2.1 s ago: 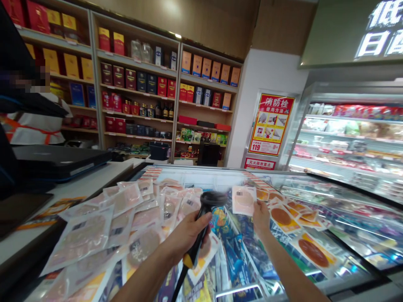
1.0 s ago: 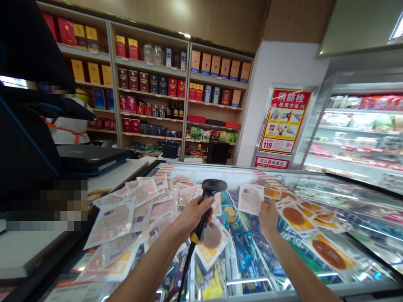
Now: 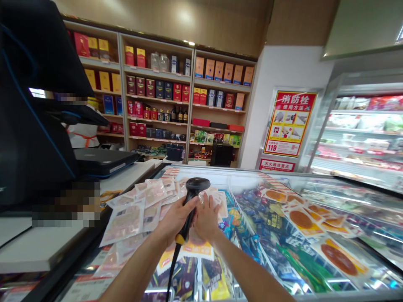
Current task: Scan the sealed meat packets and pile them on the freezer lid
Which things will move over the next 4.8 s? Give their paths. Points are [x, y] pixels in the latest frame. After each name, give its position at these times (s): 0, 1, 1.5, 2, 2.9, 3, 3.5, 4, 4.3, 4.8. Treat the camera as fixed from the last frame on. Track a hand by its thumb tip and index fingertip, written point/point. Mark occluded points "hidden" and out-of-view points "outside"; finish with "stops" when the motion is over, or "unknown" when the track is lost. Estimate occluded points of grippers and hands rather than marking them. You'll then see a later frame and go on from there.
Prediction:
black and yellow barcode scanner: [190, 205] [218, 206] [216, 208] [218, 211] [217, 209] [217, 209] [215, 207] [190, 200] [170, 204] [204, 201]
sealed meat packet: hidden [297, 206] [277, 198] [260, 195] [259, 198] [259, 198] [258, 198] [230, 200] [216, 199] [223, 198]
left hand: [199, 197]/[196, 207] [226, 199]/[222, 209] [223, 201]/[222, 213] [224, 202]/[222, 215] [224, 201]/[222, 211] [224, 201]/[221, 210] [223, 199]/[219, 208] [199, 193]/[194, 203] [180, 194]/[176, 204] [213, 194]/[209, 205]
right hand: [195, 212]/[197, 198] [286, 212]/[294, 212] [283, 195]/[279, 194] [270, 196]/[267, 194] [268, 198]/[265, 196] [268, 198]/[265, 196] [267, 198]/[264, 197] [239, 196]/[234, 195] [221, 200]/[216, 196] [256, 198]/[258, 192]

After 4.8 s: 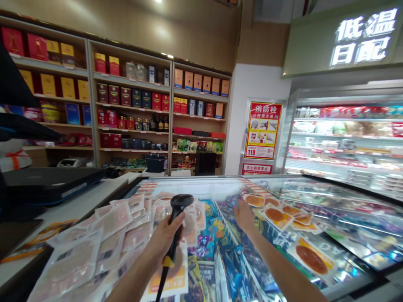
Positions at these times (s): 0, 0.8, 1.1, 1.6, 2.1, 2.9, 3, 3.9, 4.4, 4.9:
black and yellow barcode scanner: [176, 222] [194, 227] [191, 227] [198, 225] [184, 222] [143, 228] [144, 227] [184, 224] [183, 231] [195, 229]
sealed meat packet: [254, 200] [244, 195] [235, 201] [235, 202] [234, 204] [187, 219] [186, 219] [199, 216] hidden hidden
sealed meat packet: [275, 216] [275, 216] [275, 216] [275, 216] [275, 216] [275, 216] [275, 216] [251, 209] [238, 206] [238, 206]
left hand: [186, 213]/[182, 225] [201, 218]/[199, 233] [199, 216]/[198, 227] [205, 215]/[203, 228] [193, 213]/[191, 224] [155, 215]/[152, 227] [156, 215]/[153, 227] [194, 218]/[189, 230] [192, 221]/[189, 233] [202, 220]/[200, 232]
right hand: [237, 207]/[238, 200] [251, 199]/[249, 198] [242, 207]/[240, 205] unknown

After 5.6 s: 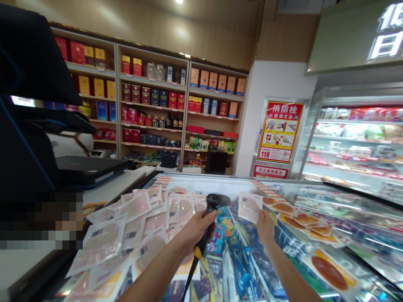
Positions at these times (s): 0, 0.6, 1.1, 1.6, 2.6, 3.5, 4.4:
black and yellow barcode scanner: [209, 220] [185, 213] [157, 217] [163, 216] [203, 219] [199, 223] [220, 223]
sealed meat packet: [251, 207] [236, 207] [211, 208] [219, 213] [215, 214] [215, 214] hidden
sealed meat packet: [330, 272] [330, 272] [330, 272] [330, 272] [315, 258] [262, 221] [269, 209]
left hand: [218, 210]/[215, 222] [193, 204]/[189, 214] [167, 207]/[164, 217] [174, 208]/[170, 219] [212, 215]/[207, 223] [209, 217]/[204, 226] [229, 216]/[224, 229]
right hand: [261, 211]/[256, 211] [247, 209]/[243, 209] [224, 205]/[219, 209] [232, 210]/[226, 214] [300, 257]/[306, 245] [257, 227]/[254, 222] [277, 214]/[276, 212]

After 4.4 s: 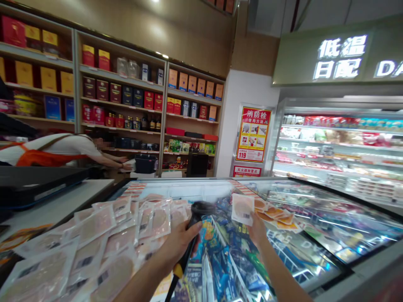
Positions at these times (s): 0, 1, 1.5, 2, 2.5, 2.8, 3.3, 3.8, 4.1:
black and yellow barcode scanner: [193, 231] [213, 233] [174, 229] [192, 224] [209, 221] [214, 221] [213, 221] [204, 226] [204, 227]
sealed meat packet: [242, 209] [246, 210] [209, 216] [202, 216] [195, 215] stops
sealed meat packet: [259, 204] [259, 204] [259, 204] [259, 204] [259, 204] [255, 206] [259, 207] [240, 202] [238, 203]
left hand: [202, 222]/[198, 237] [222, 226]/[217, 238] [184, 219]/[179, 231] [201, 215]/[197, 230] [217, 215]/[213, 228] [223, 215]/[218, 227] [222, 215]/[218, 229] [213, 217]/[209, 231] [212, 218]/[208, 232]
right hand: [250, 213]/[249, 210] [255, 212]/[250, 210] [224, 213]/[219, 210] unknown

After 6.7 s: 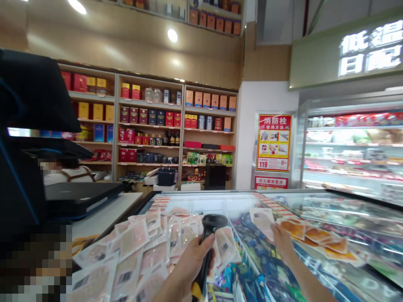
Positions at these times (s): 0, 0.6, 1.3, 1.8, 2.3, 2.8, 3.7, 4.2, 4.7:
black and yellow barcode scanner: [207, 243] [226, 244] [225, 249] [222, 247] [190, 233] [183, 230] [205, 241] [208, 242] [210, 244]
sealed meat packet: [263, 221] [263, 223] [262, 225] [262, 225] [243, 229] [222, 234] [229, 243] stops
sealed meat packet: [292, 229] [292, 229] [292, 229] [292, 229] [292, 229] [292, 229] [297, 224] [252, 219] [252, 220]
left hand: [217, 233]/[214, 249] [233, 237]/[231, 253] [231, 240]/[229, 255] [229, 239]/[227, 256] [200, 222]/[195, 236] [194, 221]/[189, 235] [214, 232]/[209, 248] [215, 233]/[213, 246] [218, 236]/[215, 251]

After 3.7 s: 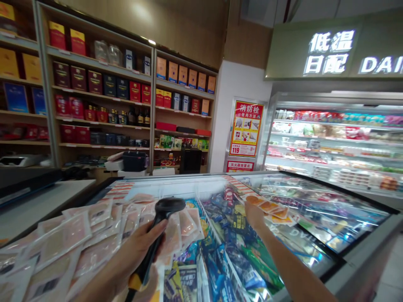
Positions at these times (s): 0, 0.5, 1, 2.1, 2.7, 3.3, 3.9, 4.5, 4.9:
black and yellow barcode scanner: [159, 231] [161, 232] [163, 234] [161, 232] [127, 236] [126, 232] [159, 229] stops
sealed meat packet: [254, 201] [216, 200] [216, 202] [215, 203] [186, 224] [169, 214] [183, 213] stops
sealed meat packet: [268, 206] [268, 206] [268, 206] [268, 206] [268, 206] [268, 206] [268, 206] [242, 203] [230, 208]
left hand: [170, 220]/[164, 237] [170, 221]/[167, 235] [174, 224]/[169, 240] [169, 220]/[168, 232] [140, 221]/[137, 236] [141, 220]/[138, 234] [171, 217]/[165, 231] [172, 222]/[168, 234] [169, 220]/[164, 235]
right hand: [245, 205]/[243, 205] [226, 205]/[223, 202] [227, 205]/[224, 203] [226, 207]/[224, 204] [194, 221]/[199, 209] [162, 217]/[176, 204] [241, 205]/[244, 196] [249, 212]/[253, 204] [227, 214]/[233, 206]

